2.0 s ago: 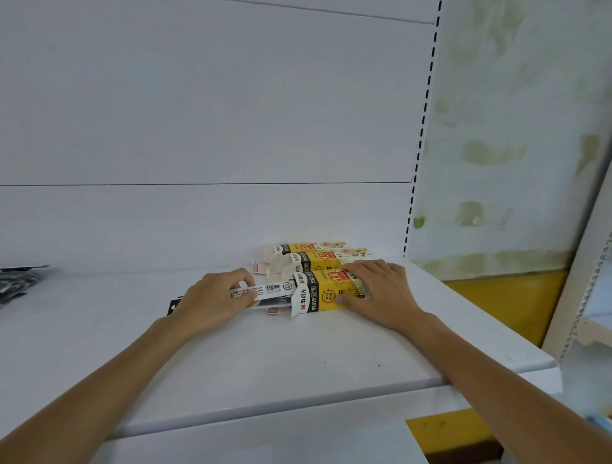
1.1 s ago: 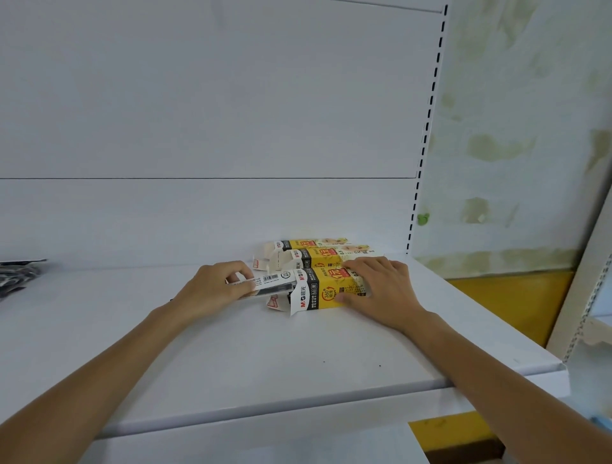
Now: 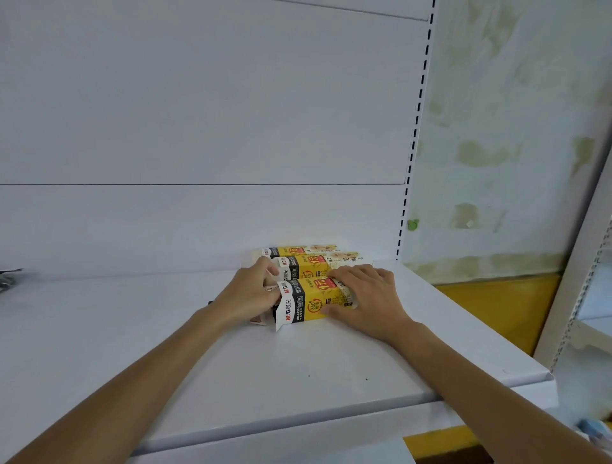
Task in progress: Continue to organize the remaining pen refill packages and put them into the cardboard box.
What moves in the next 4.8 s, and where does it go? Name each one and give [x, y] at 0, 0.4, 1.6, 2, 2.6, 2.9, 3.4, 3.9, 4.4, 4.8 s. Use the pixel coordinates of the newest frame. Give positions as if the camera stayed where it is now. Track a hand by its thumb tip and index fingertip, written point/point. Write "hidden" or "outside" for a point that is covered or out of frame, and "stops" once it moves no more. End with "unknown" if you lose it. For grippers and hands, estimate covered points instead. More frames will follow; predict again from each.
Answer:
yellow M&G cardboard box: [317, 298] [314, 298] [316, 295] [317, 295] [314, 298] [313, 299] [324, 287] stops
bunch of pen refill packages: [268, 292] [257, 294] [271, 306] [272, 301] hidden hidden hidden hidden hidden hidden
left hand: [279, 285]/[281, 274] [252, 300]/[244, 297] [285, 292]/[285, 291] [279, 290]/[278, 297] [281, 296]/[290, 294] [275, 296]/[288, 293] [191, 291]/[193, 278] outside outside outside
right hand: [322, 305]/[325, 270] [320, 305]/[324, 269] [321, 304]/[327, 268] [320, 304]/[328, 269] [317, 307]/[323, 271] [321, 300]/[322, 273] [307, 275]/[297, 245] outside outside outside

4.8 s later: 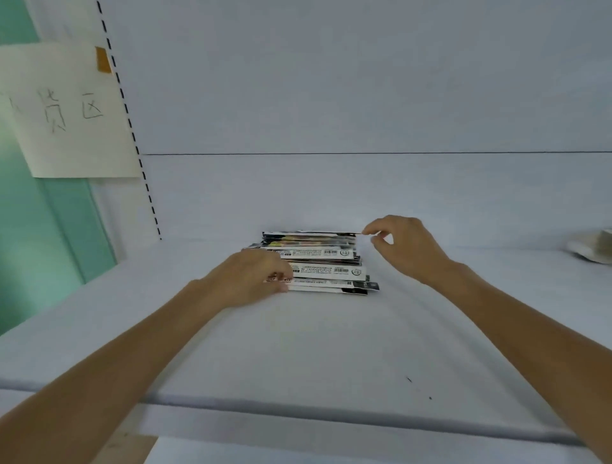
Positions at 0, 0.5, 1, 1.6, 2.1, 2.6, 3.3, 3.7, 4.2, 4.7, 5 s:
bunch of pen refill packages: [311, 284] [283, 277] [259, 236] [315, 237] [365, 213] [326, 268] [415, 270] [577, 274] outside outside outside
left hand: [291, 280]/[295, 272] [236, 280]/[235, 280] [263, 240]/[267, 237] [323, 240]/[325, 238] [319, 241]/[307, 254] [324, 268]/[309, 262] [415, 266]/[411, 266] outside/[574, 280] outside outside outside
right hand: [376, 236]/[362, 233] [336, 268]/[340, 273] [324, 250]/[318, 254] [316, 233]/[329, 247] [340, 219]/[346, 207] [338, 286]/[332, 274] [452, 244]/[440, 256] outside outside outside outside

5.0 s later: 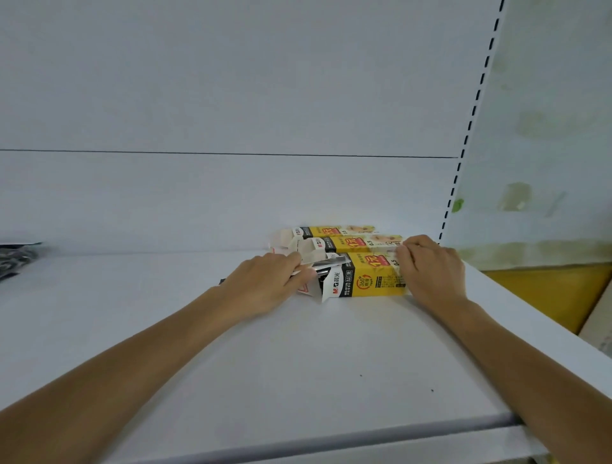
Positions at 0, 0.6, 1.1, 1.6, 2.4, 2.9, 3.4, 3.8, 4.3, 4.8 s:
yellow M&G cardboard box: [370, 275] [371, 275] [371, 278] [370, 279] [367, 282] [359, 285] stops
bunch of pen refill packages: [295, 271] [273, 274] [284, 268] [281, 279] [298, 273] [293, 272] [301, 269] [298, 269] hidden hidden
left hand: [313, 267]/[291, 274] [291, 269]/[271, 278] [300, 258]/[286, 272] [295, 266]/[278, 286] [301, 271]/[291, 279] [302, 281]/[291, 266] [308, 273]/[311, 275] [300, 270]/[303, 270] [316, 268]/[326, 268] [316, 276]/[322, 272]
right hand: [406, 247]/[406, 262] [407, 250]/[405, 267] [407, 251]/[401, 263] [406, 253]/[404, 269] [401, 253]/[402, 273] [397, 260]/[397, 276] stops

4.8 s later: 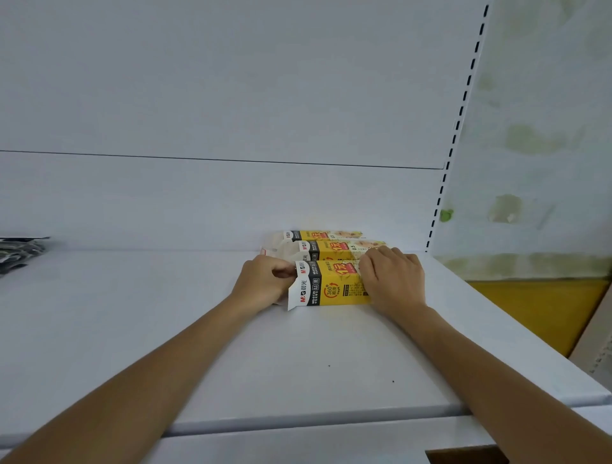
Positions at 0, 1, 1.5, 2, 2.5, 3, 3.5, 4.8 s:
yellow M&G cardboard box: [338, 282] [341, 277] [355, 276] stops
left hand: [299, 275]/[306, 272] [285, 271]/[279, 273] [81, 279]/[89, 267] outside outside outside outside outside
right hand: [371, 259]/[374, 277] [374, 257]/[375, 262] [210, 217]/[206, 181] outside outside outside outside outside

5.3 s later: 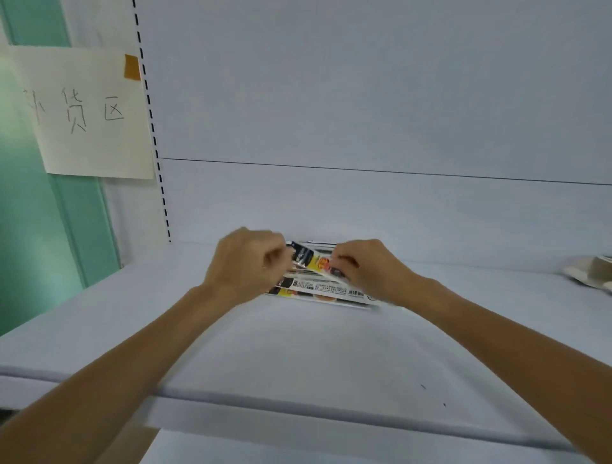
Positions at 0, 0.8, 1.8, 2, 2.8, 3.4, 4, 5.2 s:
bunch of pen refill packages: [327, 267] [324, 309] [371, 281] [420, 279] [606, 288] outside outside outside
left hand: [290, 246]/[279, 264] [298, 310]/[295, 302] [378, 288]/[365, 278] [431, 285]/[414, 274] outside/[577, 295] outside outside outside
right hand: [331, 258]/[338, 273] [314, 317]/[330, 305] [409, 266]/[410, 286] [450, 260]/[443, 273] outside outside outside outside

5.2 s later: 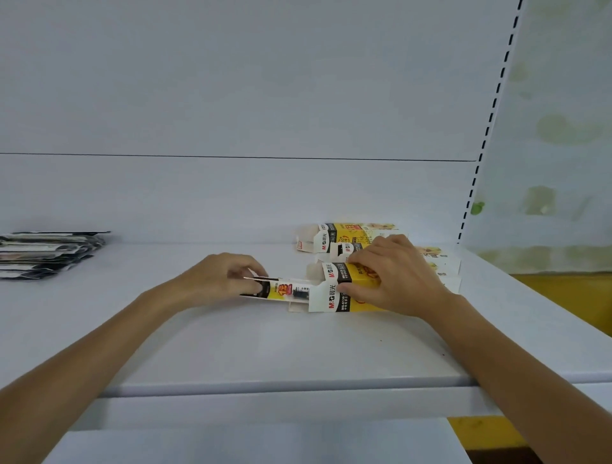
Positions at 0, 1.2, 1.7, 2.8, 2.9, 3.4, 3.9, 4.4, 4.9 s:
yellow M&G cardboard box: [363, 287] [374, 286] [377, 286] [353, 270] [353, 270] hidden hidden hidden hidden
left hand: [264, 290]/[270, 281] [338, 306]/[326, 270] [346, 298]/[340, 266] [156, 270]/[154, 245] [67, 274]/[60, 251] outside outside outside outside
right hand: [337, 278]/[351, 267] [344, 278]/[357, 263] [376, 236]/[379, 249] [208, 201]/[210, 172] [134, 198]/[134, 162] outside [53, 235]/[59, 218] [26, 264]/[38, 250] outside/[8, 260]

